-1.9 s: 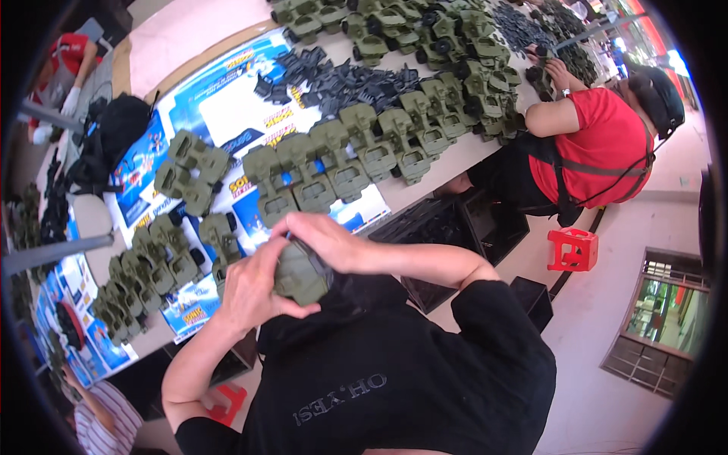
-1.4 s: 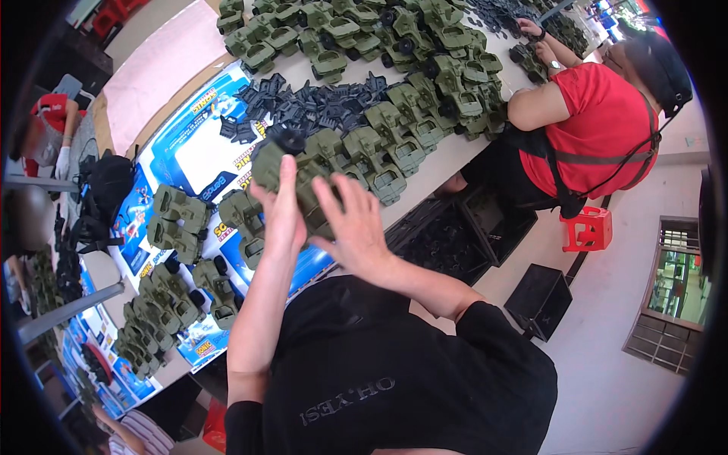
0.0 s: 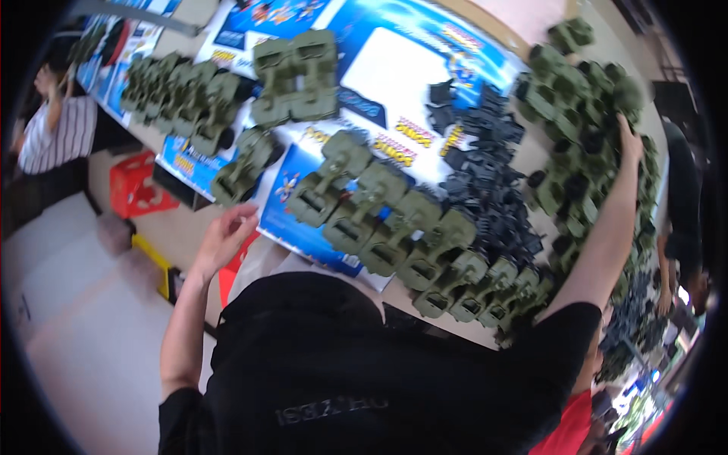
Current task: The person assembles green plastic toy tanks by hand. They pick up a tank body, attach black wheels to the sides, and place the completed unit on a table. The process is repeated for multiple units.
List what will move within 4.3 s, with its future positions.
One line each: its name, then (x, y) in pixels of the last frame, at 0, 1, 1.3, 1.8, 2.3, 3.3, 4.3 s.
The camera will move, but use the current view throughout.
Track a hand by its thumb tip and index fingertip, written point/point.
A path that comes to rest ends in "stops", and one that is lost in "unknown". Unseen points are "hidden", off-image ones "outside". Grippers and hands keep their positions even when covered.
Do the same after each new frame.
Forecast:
green toy vehicle: (273, 82) (267, 87) (247, 110) (227, 188) (234, 251) (241, 279) (244, 276)
small black plastic part: hidden (441, 83) (434, 86) (353, 155) (298, 223) (292, 274) (314, 260)
left hand: (254, 219)/(255, 209) (250, 104)/(277, 83) (240, 129)/(257, 92) (233, 225)/(227, 174) (250, 273)/(245, 185) (252, 309)/(268, 229) (258, 305)/(282, 240)
right hand: (618, 113)/(634, 128) (436, 95)/(455, 76) (431, 93)/(451, 74) (356, 159)/(367, 138) (298, 238)/(304, 213) (292, 272)/(304, 269) (334, 264)/(311, 242)

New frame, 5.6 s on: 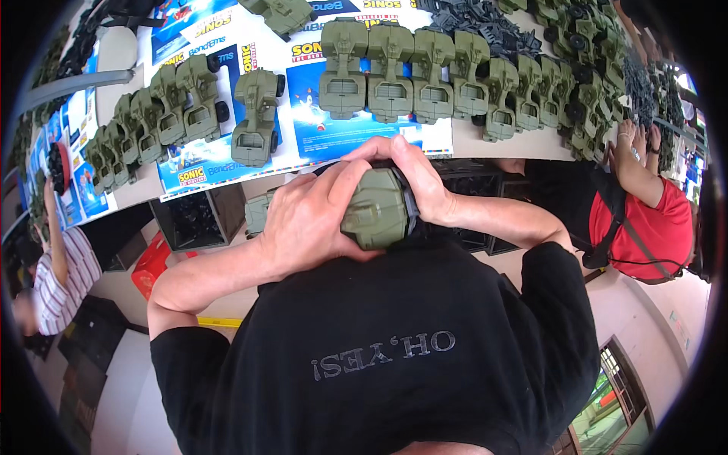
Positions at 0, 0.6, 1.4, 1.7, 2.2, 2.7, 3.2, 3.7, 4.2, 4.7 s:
green toy vehicle: (358, 209) (348, 163) (348, 98) (418, 33) (585, 36) hidden hidden hidden hidden hidden
small black plastic part: (409, 205) (395, 143) (388, 76) hidden hidden hidden hidden hidden hidden hidden
pile of black plastic parts: (478, 19) (478, 19) (478, 19) (478, 19) (478, 19) (478, 19) (478, 19) (460, 8) outside outside
left hand: (368, 248)/(362, 162) (373, 197)/(356, 125) (362, 107)/(353, 57) (392, 1)/(399, 14) (448, 47)/(441, 36) (263, 97)/(269, 95) (352, 54)/(347, 45) (460, 39)/outside (396, 22)/outside (391, 70)/(366, 20)
right hand: (399, 133)/(349, 162) (374, 71)/(335, 110) (451, 26)/(430, 9) (392, 125)/(437, 56) (570, 51)/(594, 53) (556, 117)/(579, 111) (521, 26)/(531, 29) (490, 53)/(503, 22) outside (536, 146)/(522, 148)

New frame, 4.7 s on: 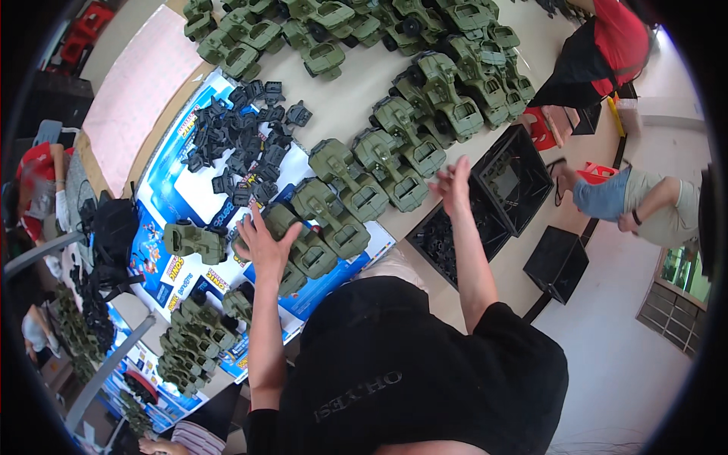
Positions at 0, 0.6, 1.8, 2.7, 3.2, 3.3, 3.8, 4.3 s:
green toy vehicle: (196, 242) (196, 242) (196, 253) (270, 296) (286, 335) (287, 344) (297, 344) (292, 351)
small black plastic part: (297, 114) (297, 114) (311, 101) (303, 230) (300, 257) (308, 269) (308, 291) (287, 307)
left hand: (299, 227)/(253, 205) (303, 249)/(252, 229) (206, 247)/(186, 246) (299, 343)/(270, 314) (321, 350)/(261, 303) (313, 362)/(268, 306) (326, 361)/(280, 309) (318, 363)/(277, 315)
right hand: (463, 157)/(457, 161) (446, 166)/(452, 162) (309, 119)/(310, 85) (288, 263)/(283, 235) (284, 278)/(285, 254) (287, 272)/(286, 259) (287, 284)/(283, 291) (277, 313)/(276, 302)

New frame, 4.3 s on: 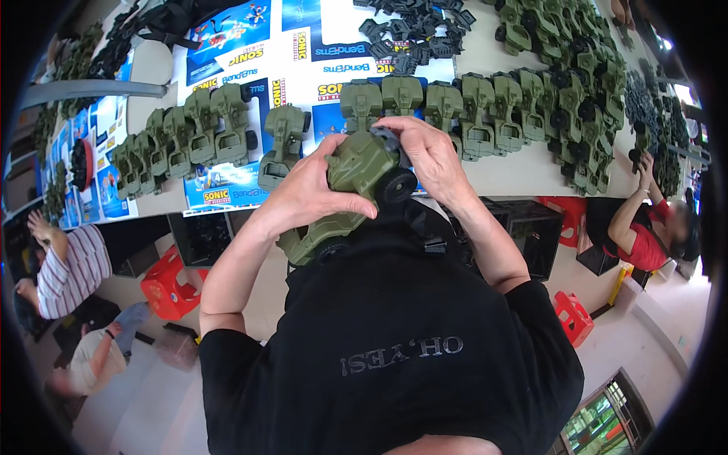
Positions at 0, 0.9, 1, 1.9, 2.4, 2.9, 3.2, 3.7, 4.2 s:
green toy vehicle: (348, 188) (343, 204) (342, 203) (381, 256) (335, 226) (314, 258) (293, 272) (297, 227) (313, 255)
small black plastic part: (388, 141) (384, 148) (384, 148) (418, 235) (376, 191) (364, 186) (356, 184) (342, 179) hidden
left hand: (377, 217)/(354, 147) (379, 219)/(353, 150) (380, 220)/(352, 150) (371, 277)/(376, 209) (335, 258)/(355, 175) (346, 263)/(359, 230) (335, 273)/(348, 217) (273, 223)/(340, 201) (303, 241)/(353, 200)
right hand: (407, 125)/(381, 129) (402, 142)/(372, 134) (403, 140)/(372, 136) (407, 186)/(364, 205) (367, 149)/(341, 166) (353, 184)/(334, 203) (336, 194)/(318, 215) (292, 142)/(287, 176) (327, 217)/(302, 219)

